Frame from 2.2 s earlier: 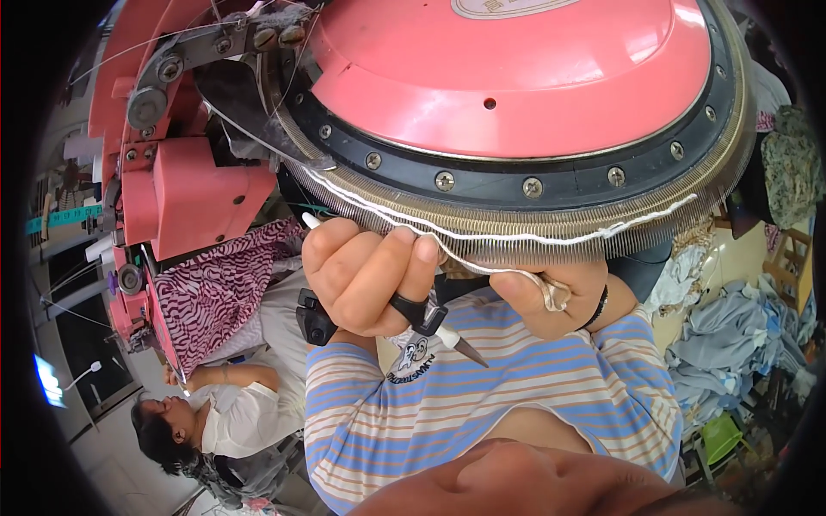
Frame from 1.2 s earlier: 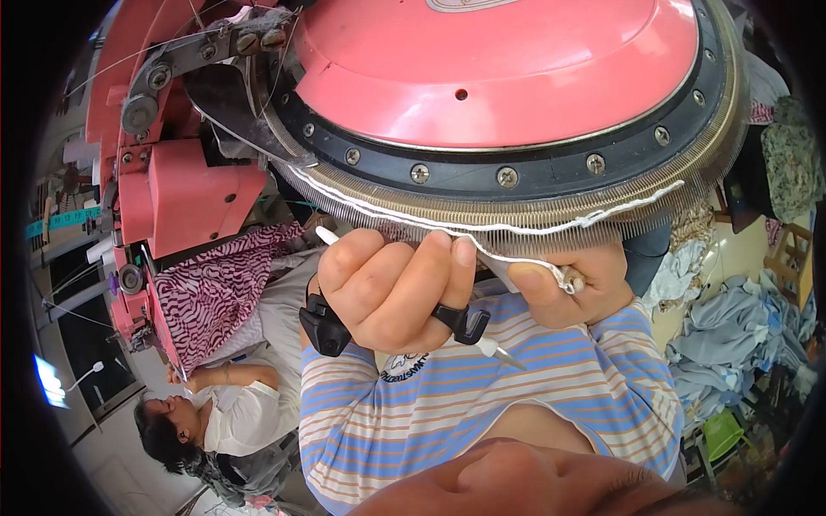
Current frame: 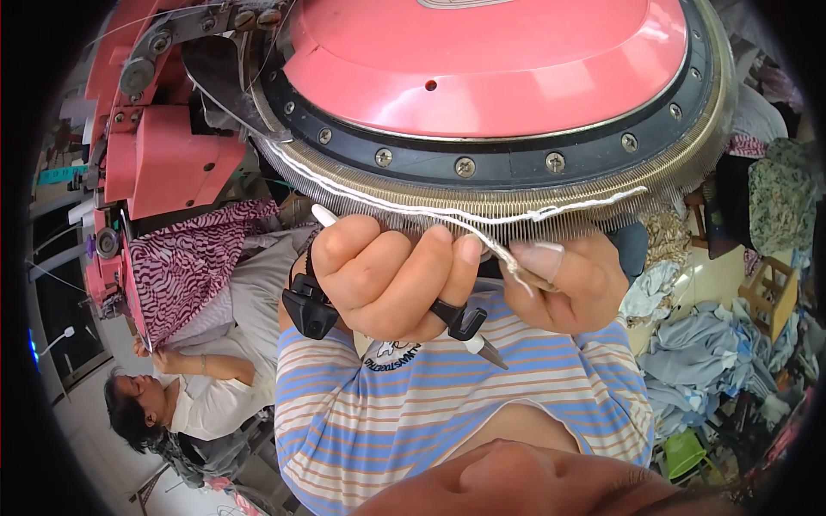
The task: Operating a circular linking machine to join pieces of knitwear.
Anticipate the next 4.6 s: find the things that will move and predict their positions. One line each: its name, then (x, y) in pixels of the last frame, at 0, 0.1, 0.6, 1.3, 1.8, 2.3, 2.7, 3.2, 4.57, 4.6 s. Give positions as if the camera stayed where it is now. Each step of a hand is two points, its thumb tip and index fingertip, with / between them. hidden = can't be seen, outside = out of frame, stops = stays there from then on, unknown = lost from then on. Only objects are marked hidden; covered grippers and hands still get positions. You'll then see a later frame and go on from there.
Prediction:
white three-pronged fork tool: (472, 342) (476, 343) (489, 343) (510, 335) (528, 341) (540, 340) (553, 330) (540, 336) (548, 332) (550, 330)
brown and cream patterned knit piece: (503, 255) (495, 250) (520, 248) (550, 244) (551, 243) (563, 239) (614, 235) (578, 257) (570, 235) (575, 234)
linking machine's circular needle dial: (465, 174) (465, 174) (465, 174) (465, 174) (465, 174) (465, 174) (465, 174) (465, 174) (493, 151) (496, 147)
left hand: (456, 245)/(469, 230) (459, 250)/(474, 233) (478, 255)/(487, 238) (494, 242)/(500, 227) (514, 241)/(525, 232) (524, 249)/(531, 231) (516, 223)/(531, 225) (509, 226)/(520, 230) (506, 228)/(502, 246) (506, 229)/(500, 246)
right hand: (505, 259)/(522, 242) (508, 244)/(522, 237) (525, 253)/(546, 247) (531, 238)/(566, 239) (529, 238)/(583, 239) (532, 245)/(587, 242) (664, 251)/(675, 240) (599, 255)/(604, 244) (591, 227)/(576, 164) (598, 217)/(586, 160)

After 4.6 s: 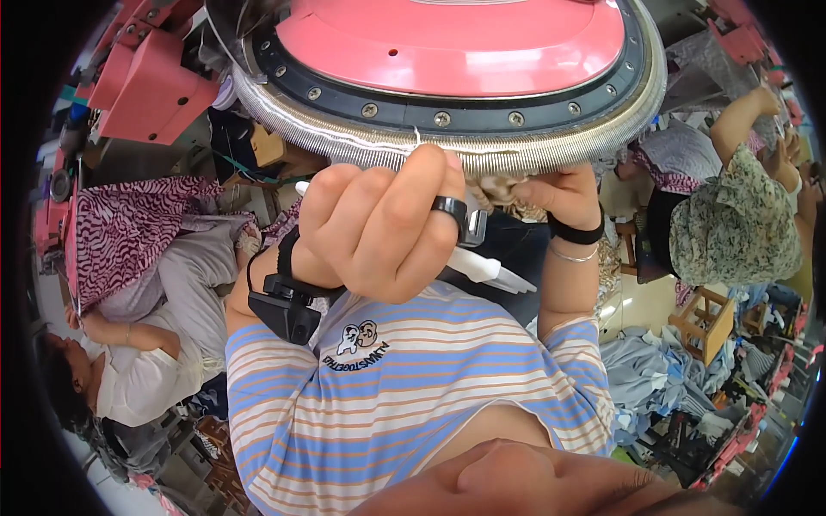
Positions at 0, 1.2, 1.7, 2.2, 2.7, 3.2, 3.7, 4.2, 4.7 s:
white three-pronged fork tool: (472, 264) (471, 133) (472, 125) (320, 127) (437, 225) (482, 141) (502, 141) (458, 144) (467, 137)
brown and cream patterned knit piece: (498, 192) (473, 205) (458, 184) (438, 179) (437, 168) (506, 174) (544, 159) (510, 186) (507, 158)
linking machine's circular needle dial: (436, 125) (461, 92) stops
left hand: (436, 165)/(429, 179) (472, 153)/(453, 112) (472, 119)/(459, 69) (275, 158)/(330, 130) (421, 198)/(453, 216) (484, 174)/(497, 190) (503, 159)/(514, 178) (464, 163)/(480, 176) (467, 161)/(479, 174)
right hand: (522, 193)/(515, 141) (521, 193)/(533, 178) (490, 163)/(514, 159) (480, 163)/(502, 155) (497, 150)/(517, 146) (546, 145)/(566, 147) (624, 152)/(637, 146) (541, 183)/(563, 157) (527, 155)/(536, 135)

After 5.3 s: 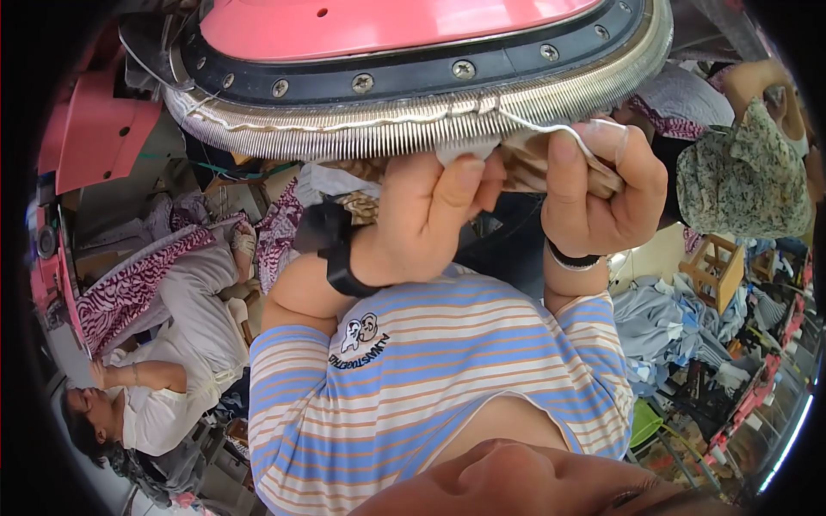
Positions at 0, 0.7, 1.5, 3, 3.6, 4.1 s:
white three-pronged fork tool: (466, 148) (495, 171) (490, 150) hidden (664, 51) (686, 28)
brown and cream patterned knit piece: (519, 163) (538, 149) (539, 124) (593, 137) (649, 125) (662, 109)
left hand: (478, 170)/(494, 178) (503, 193)/(515, 172) (494, 165)/(515, 155) unknown
right hand: (545, 137)/(594, 127) (605, 139)/(607, 117) (557, 126)/(591, 98) (651, 85)/(646, 67) (671, 78)/(682, 69) (684, 57)/(692, 50)

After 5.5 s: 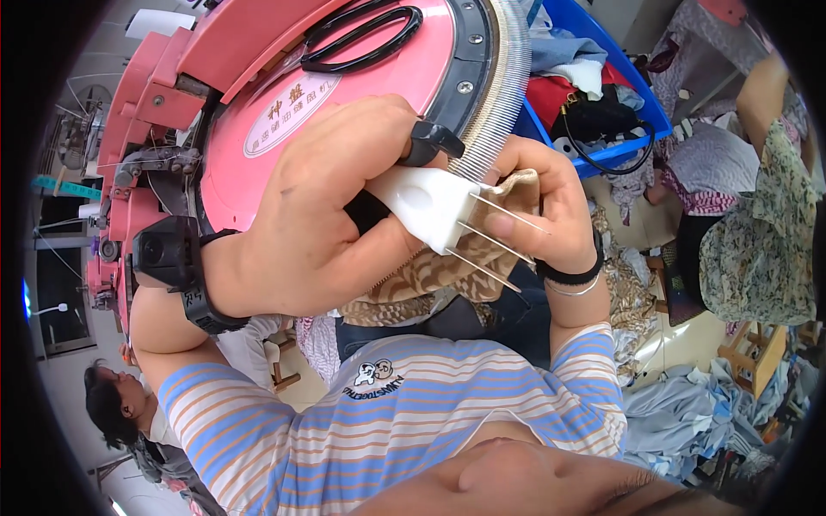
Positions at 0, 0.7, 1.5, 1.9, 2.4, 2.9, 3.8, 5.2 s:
white three-pronged fork tool: (436, 209) (447, 183) (463, 142) (487, 124) (503, 100) (331, 202) (228, 292) (221, 316)
brown and cream patterned knit piece: (445, 273) (462, 245) (469, 220) (485, 201) (496, 175) (317, 340) (271, 290) (238, 300)
linking machine's circular needle dial: (471, 93) (471, 93) (471, 93) (471, 93) (471, 93) (471, 93) (296, 223) (294, 263)
left hand: (403, 203)/(416, 175) (428, 189)/(429, 156) (470, 153)/(458, 129) (482, 137)/(466, 102) (505, 100)/(477, 79) (107, 223)/(106, 211) (222, 260)/(207, 264) (241, 278)/(230, 273)
right hand: (486, 214)/(476, 195) (501, 165)/(511, 143) (524, 124)/(530, 99) (531, 120)/(538, 86) (525, 88)/(528, 69) (585, 121)/(599, 102) (336, 270)/(318, 259) (269, 293)/(260, 283)

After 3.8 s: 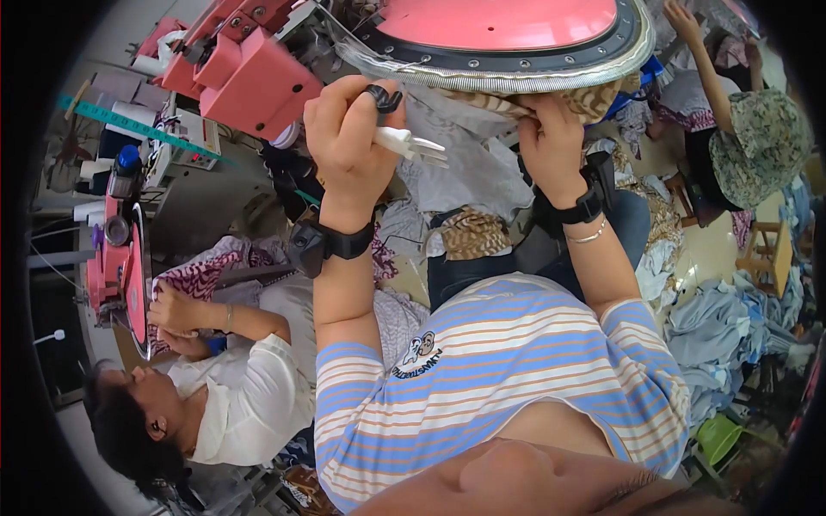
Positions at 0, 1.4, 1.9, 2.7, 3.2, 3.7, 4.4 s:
white three-pronged fork tool: (400, 142) (421, 148) (438, 156) (482, 155) (494, 160) (496, 158) (498, 165)
brown and cream patterned knit piece: (510, 106) (488, 101) (473, 99) (507, 108) (513, 102) (536, 103) (516, 97)
linking machine's circular needle dial: (497, 70) (519, 91) (528, 105) stops
left hand: (396, 100)/(387, 92) (443, 110)/(446, 90) (445, 116)/(448, 96) (460, 115)/(475, 102) (472, 117)/(489, 105) stops
right hand: (536, 117)/(524, 101) (471, 136)/(483, 108) (483, 142)/(472, 112) (505, 150)/(493, 116) (591, 141)/(601, 123) (562, 163)/(569, 133) (520, 139)/(516, 122)

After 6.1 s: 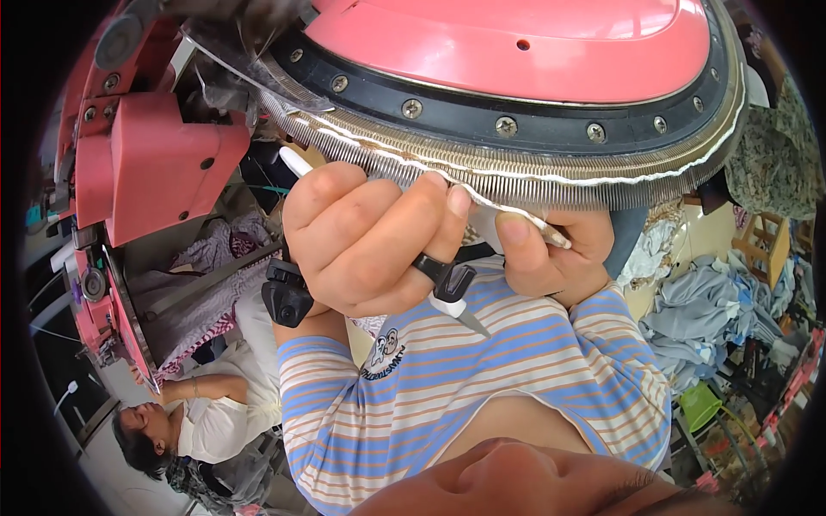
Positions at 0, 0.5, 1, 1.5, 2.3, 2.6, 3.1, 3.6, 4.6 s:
white three-pronged fork tool: (449, 304) (399, 291) (423, 281) (430, 305) (449, 287) (431, 295) (421, 310) (450, 302) (489, 306)
brown and cream patterned knit piece: (497, 213) (460, 216) (455, 217) (466, 220) (473, 220) (474, 216) (467, 217) (482, 216) (550, 215)
left hand: (438, 193)/(458, 195) (395, 196)/(396, 176) (377, 180)/(393, 173) (410, 198)/(433, 194) (415, 192)/(429, 185) (417, 198)/(425, 178) (409, 204)/(422, 196) (425, 201)/(448, 196) (476, 183)/(490, 196)
right hand: (490, 222)/(493, 192) (440, 236)/(437, 207) (463, 243)/(445, 198) (467, 239)/(444, 197) (476, 235)/(446, 193) (458, 218)/(440, 182) (481, 230)/(460, 201) (488, 228)/(470, 186) (592, 213)/(598, 191)

